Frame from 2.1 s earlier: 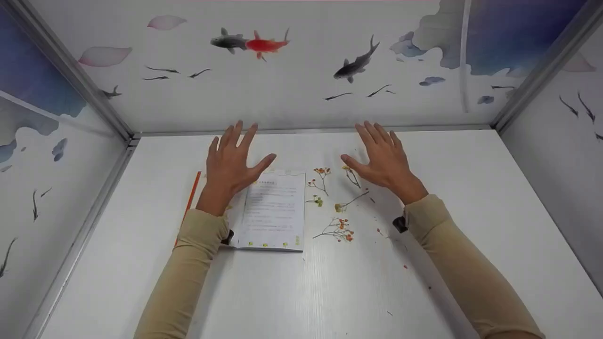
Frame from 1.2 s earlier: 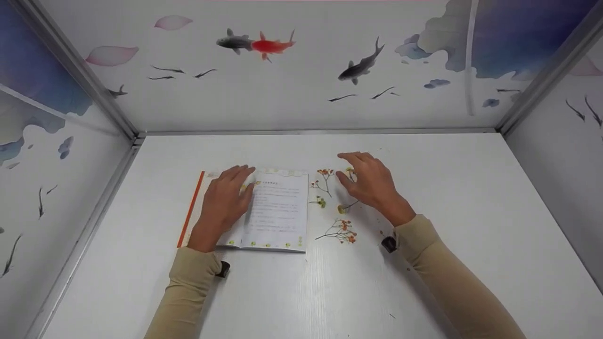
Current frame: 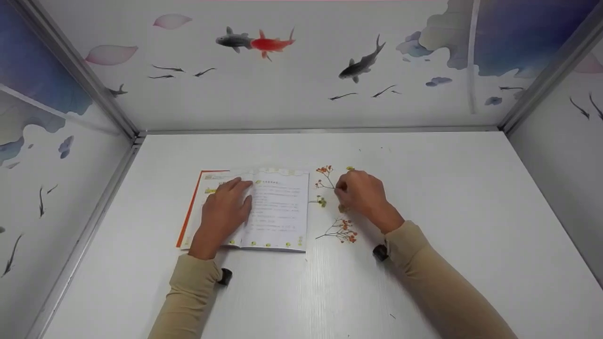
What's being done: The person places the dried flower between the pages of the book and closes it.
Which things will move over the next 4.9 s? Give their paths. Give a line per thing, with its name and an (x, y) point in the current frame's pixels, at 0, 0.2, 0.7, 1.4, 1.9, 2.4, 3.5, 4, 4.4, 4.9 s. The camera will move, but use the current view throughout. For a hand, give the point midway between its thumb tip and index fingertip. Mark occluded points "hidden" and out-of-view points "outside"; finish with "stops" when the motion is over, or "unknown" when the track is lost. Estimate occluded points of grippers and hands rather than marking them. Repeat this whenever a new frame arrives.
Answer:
orange dried flower sprig: (326, 178) (326, 178) (323, 181) (315, 177) (288, 185) (274, 190) stops
left hand: (256, 191) (256, 191) (256, 192) (258, 193) (259, 193) (258, 192) (258, 192) (291, 207) (311, 226) (310, 220)
right hand: (340, 191) (343, 190) (350, 192) (342, 187) (315, 193) (301, 195) (308, 184) stops

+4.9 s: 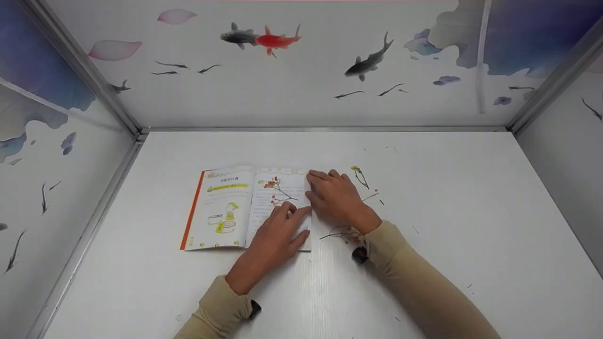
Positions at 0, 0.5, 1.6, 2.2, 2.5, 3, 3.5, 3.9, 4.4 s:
left hand: (314, 221) (313, 221) (225, 207) (210, 213) (209, 216) (224, 208) (248, 201) stops
right hand: (312, 185) (315, 182) (311, 185) (311, 185) (311, 185) (311, 186) (312, 184) (335, 179) (368, 184)

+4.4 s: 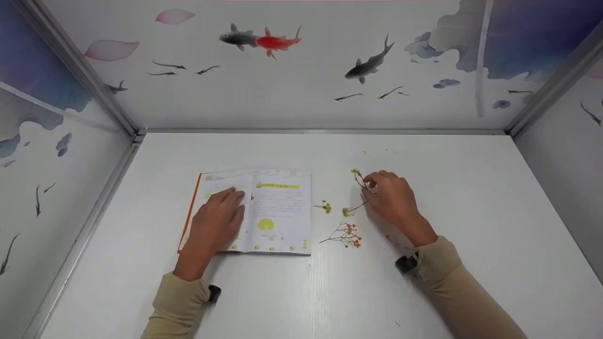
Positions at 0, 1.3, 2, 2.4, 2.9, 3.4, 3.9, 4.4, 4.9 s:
yellow dried flower with forked stem: (359, 178) (353, 185) (347, 181) (334, 181) (315, 182) (296, 185) (280, 185) (272, 188) (269, 189)
right hand: (368, 187) (375, 191) (370, 187) (359, 186) (340, 187) (323, 188) (309, 188) (303, 191) (302, 191)

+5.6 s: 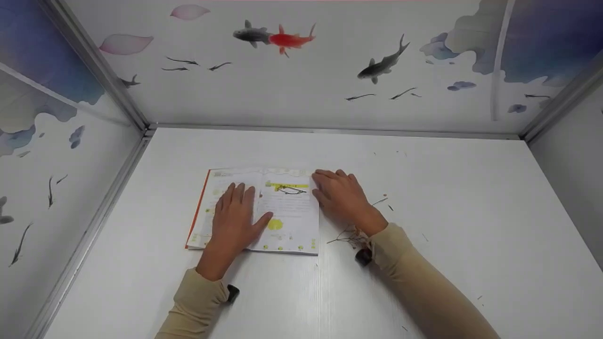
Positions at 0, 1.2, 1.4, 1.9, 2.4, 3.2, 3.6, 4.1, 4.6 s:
left hand: (267, 202) (316, 227) (315, 224) (315, 220) (312, 215) (273, 200) (246, 195) (218, 199) (217, 210)

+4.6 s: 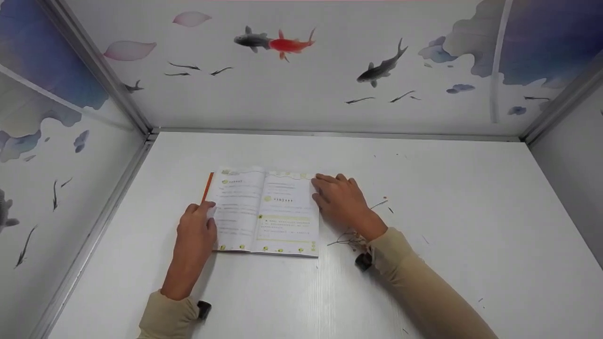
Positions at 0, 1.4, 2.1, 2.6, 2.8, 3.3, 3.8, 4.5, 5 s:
left hand: (219, 212) (272, 209) unknown
right hand: (318, 189) (318, 190) (336, 188) (334, 210) (331, 211) (334, 209) (333, 206) (313, 203) (299, 205)

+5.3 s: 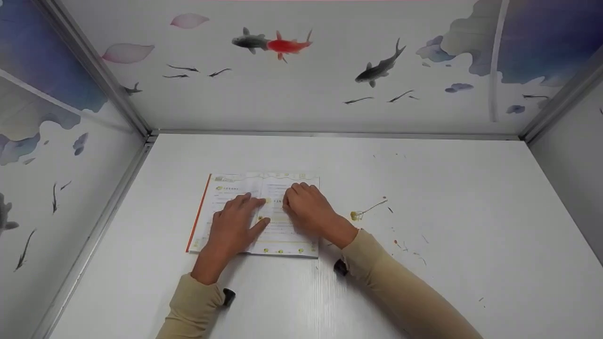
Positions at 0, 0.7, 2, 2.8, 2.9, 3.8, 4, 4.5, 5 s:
left hand: (271, 211) (271, 211) (300, 223) (322, 234) (322, 232) (311, 221) (305, 220) (300, 215) (286, 208)
right hand: (291, 206) (298, 196) (319, 190) (319, 189) (319, 189) (325, 189) (323, 188) (316, 192) (316, 192)

